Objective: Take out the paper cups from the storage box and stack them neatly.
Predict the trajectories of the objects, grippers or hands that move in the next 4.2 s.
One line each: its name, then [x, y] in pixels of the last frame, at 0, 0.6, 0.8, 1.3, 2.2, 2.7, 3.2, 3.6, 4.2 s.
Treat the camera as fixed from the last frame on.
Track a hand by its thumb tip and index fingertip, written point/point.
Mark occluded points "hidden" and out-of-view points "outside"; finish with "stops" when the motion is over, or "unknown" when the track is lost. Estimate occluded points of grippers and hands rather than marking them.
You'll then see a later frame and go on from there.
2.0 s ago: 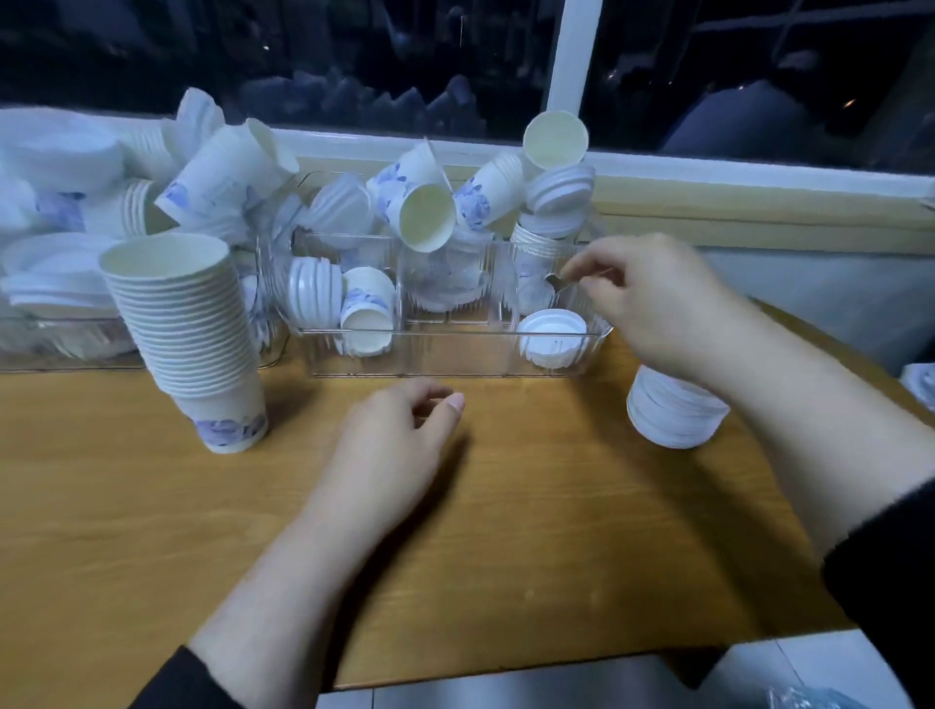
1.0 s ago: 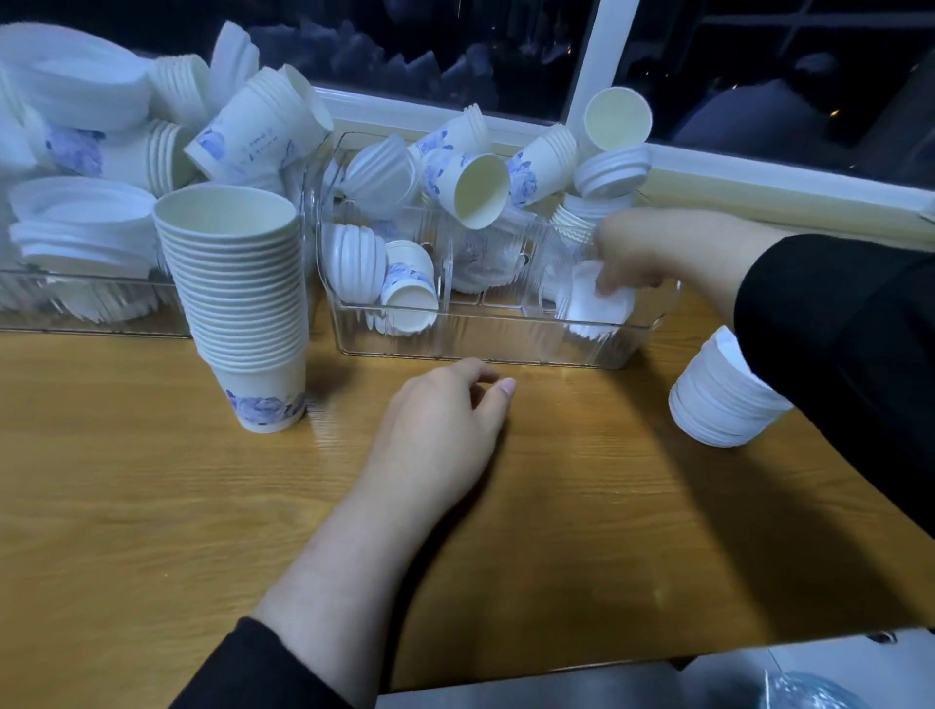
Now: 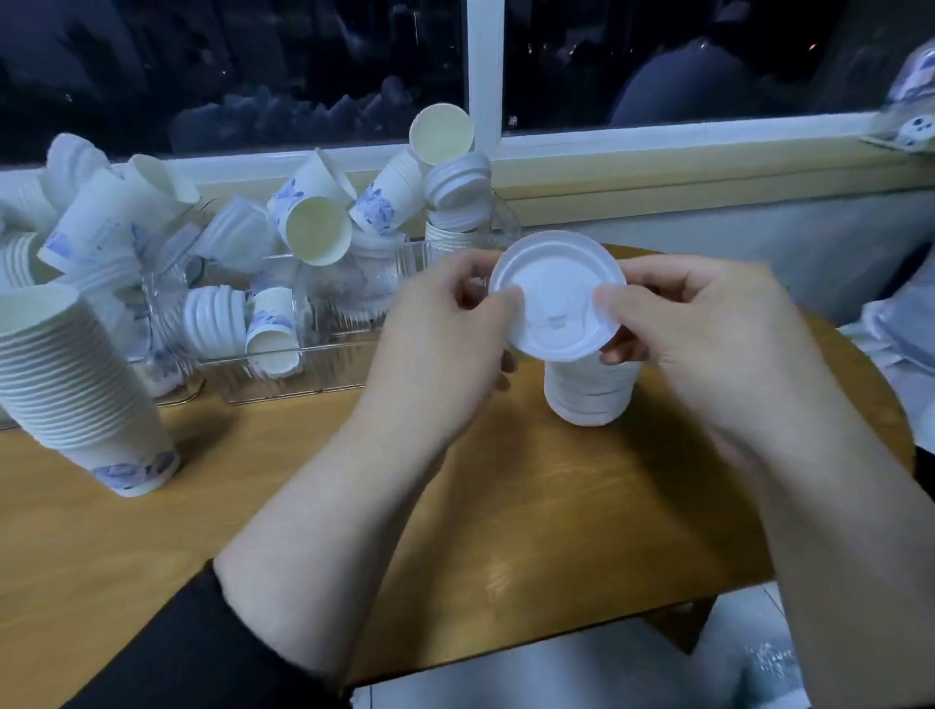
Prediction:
small bunch of white lids: [557, 295] [600, 323] [601, 327] [597, 319] [609, 313] [612, 311] [609, 314] [625, 312] hidden
tall stack of white lids: [589, 389] [589, 389] [589, 389] [589, 389] [618, 357] [625, 359] [624, 355] [622, 348] [558, 354]
left hand: [505, 294]/[529, 269] [565, 315]/[581, 299] [567, 325]/[593, 323] [566, 299]/[559, 282] [600, 326]/[598, 330] [621, 333]/[610, 348] [614, 339]/[623, 335] [610, 299]/[620, 311] [310, 379]/[323, 390]
right hand: [602, 293]/[582, 289] [641, 293]/[636, 276] [640, 302]/[616, 294] [650, 284]/[619, 268] [575, 385]/[600, 313] [575, 382]/[604, 300] [597, 373]/[612, 307] [592, 369]/[634, 285] [532, 291]/[524, 271]

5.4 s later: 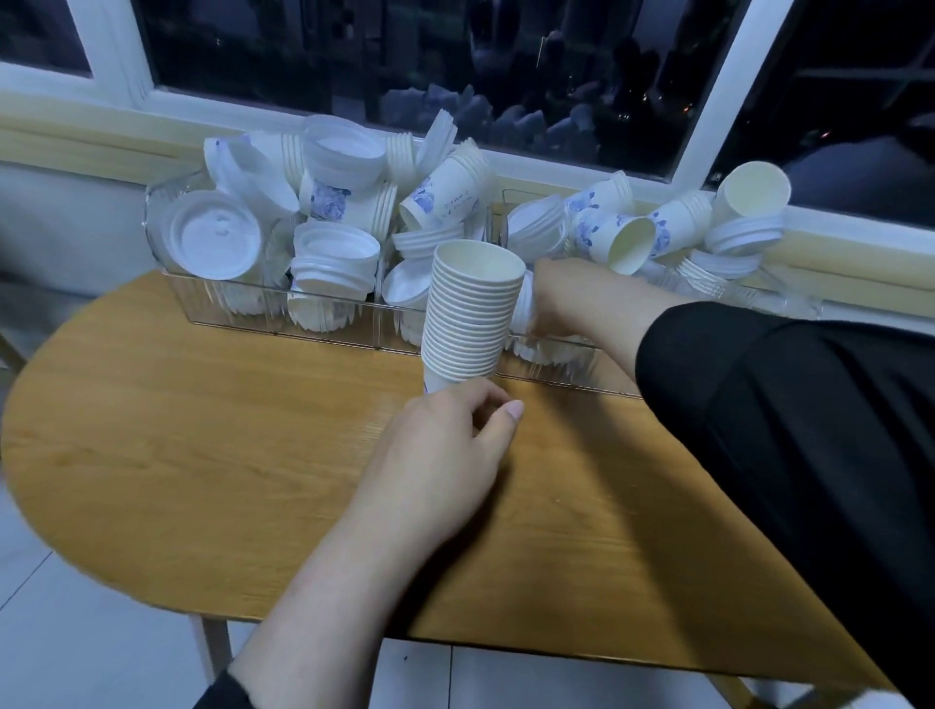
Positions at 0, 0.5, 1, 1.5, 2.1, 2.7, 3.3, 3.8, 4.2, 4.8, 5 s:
short stack of blue-patterned paper cups: hidden hidden [574, 291] [611, 300] [571, 412] [507, 386] [488, 370] stops
tall stack of paper cups: [469, 314] [469, 314] [469, 314] [469, 314] [469, 314] [443, 323] [415, 325] stops
small bunch of white lids: [523, 304] [523, 304] [523, 304] [523, 304] [523, 304] [523, 304] [523, 304] [523, 304] [528, 314] [546, 404] [525, 434]
left hand: [516, 400]/[515, 409] [511, 398]/[510, 404] [511, 398]/[509, 406] [551, 385]/[536, 308] [506, 365]/[487, 340] [477, 391]/[419, 305] [418, 386]/[370, 301] [487, 390]/[465, 427] [499, 395]/[477, 428] [523, 388]/[535, 421] [497, 427]/[500, 437]
right hand: [537, 327]/[542, 303] [553, 308]/[557, 304] [577, 278]/[587, 256] [646, 303]/[644, 273] [554, 457]/[582, 350] [494, 431]/[521, 354] [517, 412]/[532, 358] [537, 310]/[519, 276] [546, 310]/[527, 297] [603, 444]/[593, 425] [608, 387]/[586, 371]

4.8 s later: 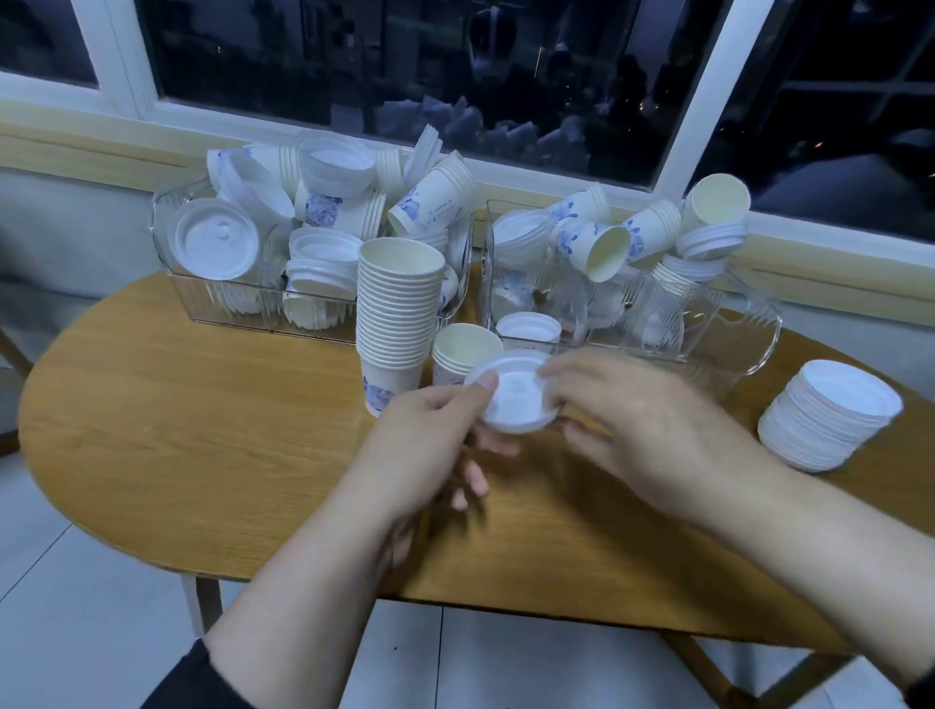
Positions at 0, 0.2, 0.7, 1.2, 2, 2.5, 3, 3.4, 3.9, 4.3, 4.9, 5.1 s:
small bunch of white lids: [513, 392] [495, 432] [448, 440] [429, 434] [457, 423] [677, 474] [811, 448] [814, 482] [836, 488] [853, 463] [825, 462] [817, 454]
small bunch of white lids: [527, 330] [527, 330] [517, 337] [504, 314] [520, 295] [653, 452] [679, 450] [692, 453] [692, 451] [715, 439] [732, 465] [726, 462]
left hand: [491, 377]/[504, 407] [469, 413]/[473, 422] [463, 412]/[460, 430] [469, 412]/[467, 427] [468, 411]/[464, 428] [574, 430]/[565, 440] [653, 420]/[647, 407] [697, 506]/[686, 442] [679, 494]/[683, 432] [629, 424]/[659, 413] [650, 422]/[666, 415] [692, 442]/[700, 456]
right hand: [565, 428]/[554, 410] [564, 375]/[547, 361] [524, 332]/[552, 322] [514, 337]/[531, 317] [535, 286]/[546, 281] [618, 454]/[591, 417] [658, 453]/[672, 387] [680, 493]/[675, 436] [679, 492]/[684, 429] [717, 488]/[698, 438] [698, 487]/[670, 426] [663, 508]/[685, 421]

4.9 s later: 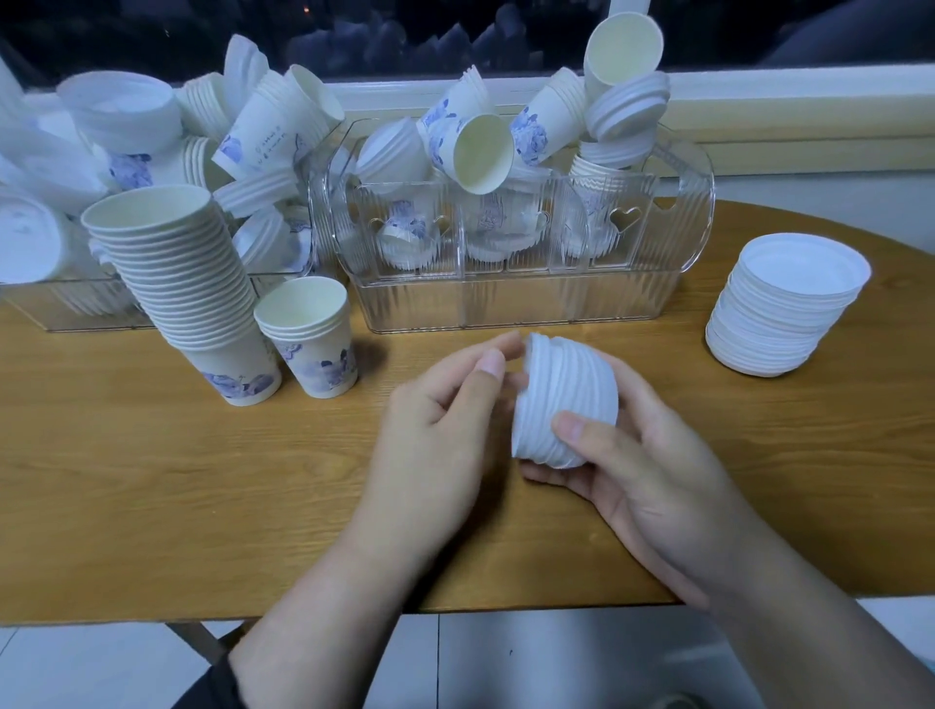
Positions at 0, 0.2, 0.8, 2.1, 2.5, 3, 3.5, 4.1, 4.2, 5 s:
tall stack of white lids: [783, 304] [783, 304] [783, 304] [783, 304] [783, 304] [783, 304] [783, 304] [812, 319] [812, 316] [789, 308]
small bunch of white lids: [541, 401] [527, 388] [526, 374] [562, 359] [658, 338] [816, 212] [829, 228] [851, 240] [848, 239] [871, 227]
small bunch of white lids: [587, 398] [572, 396] [582, 386] [594, 368] [653, 351] [799, 268] [810, 270] hidden hidden hidden
left hand: [503, 356]/[532, 344] [545, 374]/[560, 390] [525, 372]/[542, 381] [569, 406]/[572, 372] [615, 325]/[617, 296] [773, 209]/[782, 206] [816, 187]/[777, 195] [855, 308]/[822, 267] [852, 297]/[838, 249] [834, 252]/[822, 257]
right hand: [555, 431]/[546, 355] [523, 461]/[560, 346] [535, 452]/[587, 331] [595, 376]/[557, 338] [693, 351]/[674, 307] outside [842, 316]/[882, 253] [779, 342]/[833, 266] [777, 338]/[833, 262] [812, 283]/[852, 230]

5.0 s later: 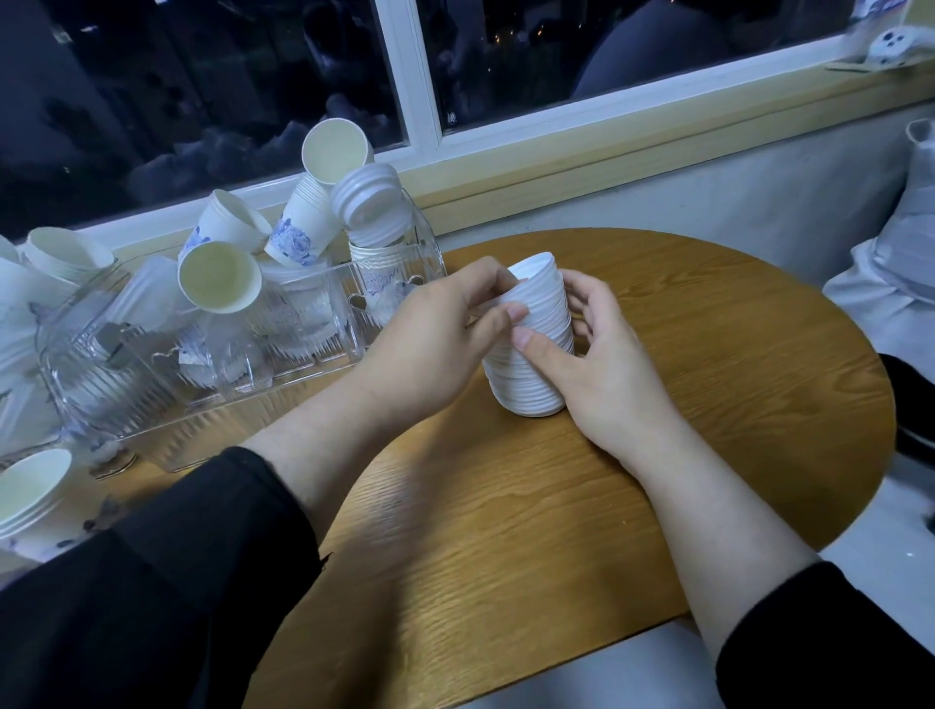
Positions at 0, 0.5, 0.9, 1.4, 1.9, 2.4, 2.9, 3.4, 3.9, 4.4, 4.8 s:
tall stack of white lids: [529, 351] [530, 352] [534, 344] [529, 335] [569, 311] [565, 318] stops
small bunch of white lids: [532, 278] [527, 275] [530, 281] [526, 280] [567, 262] [604, 254] [604, 254] hidden hidden hidden hidden
small bunch of white lids: [367, 194] [367, 194] [367, 194] [367, 194] [367, 194] [367, 194] [367, 194] [367, 194] [362, 199] [359, 202] [340, 284]
left hand: [518, 304]/[514, 309] [514, 295]/[511, 301] [516, 315]/[533, 287] [490, 299]/[511, 272] [526, 309]/[578, 301] [522, 300]/[538, 296] [254, 401]/[275, 414] [200, 425]/[215, 431] [198, 434]/[214, 438] [208, 436]/[221, 437] [202, 463]/[218, 438]
right hand: [517, 333]/[551, 271] [517, 332]/[554, 267] [518, 336]/[568, 259] [516, 364]/[566, 258] [570, 336]/[608, 256] [638, 301]/[681, 239] [457, 319]/[432, 297] [355, 224]/[352, 145] [377, 206]/[348, 152] [363, 210]/[337, 168] [359, 310]/[324, 270]

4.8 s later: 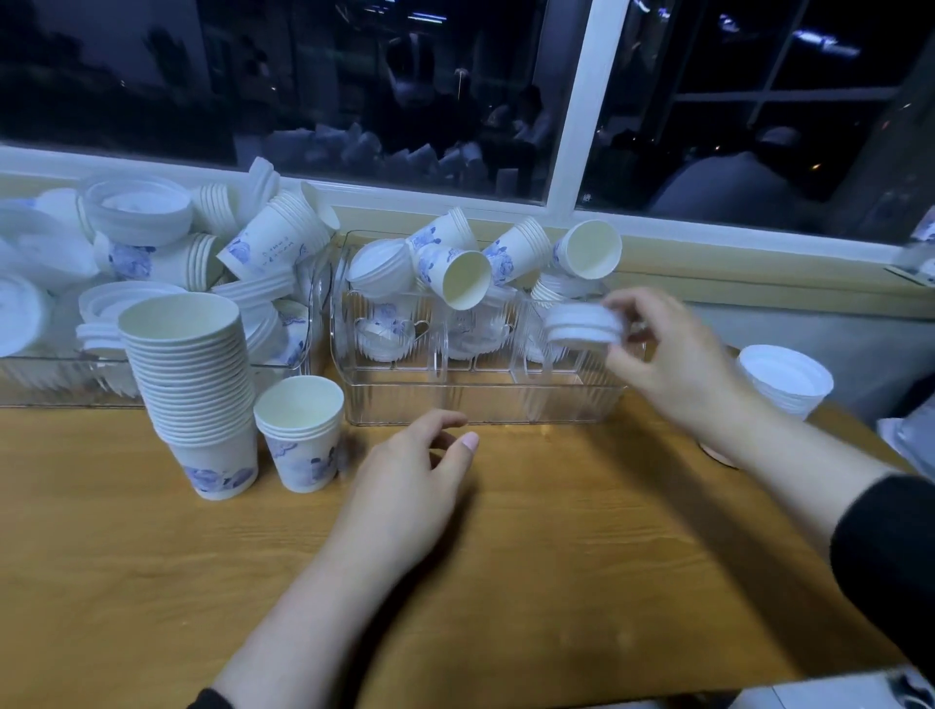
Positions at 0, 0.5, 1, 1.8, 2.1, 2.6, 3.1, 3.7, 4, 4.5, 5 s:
small bunch of white lids: [584, 325] [561, 490] stops
short stack of blue-patterned paper cups: [586, 251] [586, 251] [581, 251] [557, 325] [425, 460] [316, 448] [339, 462] [304, 463] [286, 315] [290, 383] [292, 403]
blue-patterned paper cup: [454, 275] [454, 275] [454, 275] [454, 275] [454, 275] [445, 269] [396, 311] [318, 421] [312, 270] [294, 355] [293, 377]
left hand: [470, 433]/[468, 415] [513, 521]/[532, 458] [484, 417]/[482, 385] [508, 434]/[477, 359] [468, 494]/[409, 383] [363, 475]/[298, 388] [388, 500]/[320, 394] [359, 500]/[268, 369] [206, 464]/[228, 419] [279, 518]/[292, 454] [313, 476]/[326, 454]
right hand: [611, 353]/[598, 314] [583, 526]/[568, 505] [571, 282]/[580, 259] [577, 333]/[586, 332] [442, 447]/[416, 439] [427, 274]/[446, 294] [438, 303]/[416, 312] [316, 479]/[333, 475] [324, 302]/[341, 306] [314, 382]/[329, 392] [395, 354]/[386, 352]

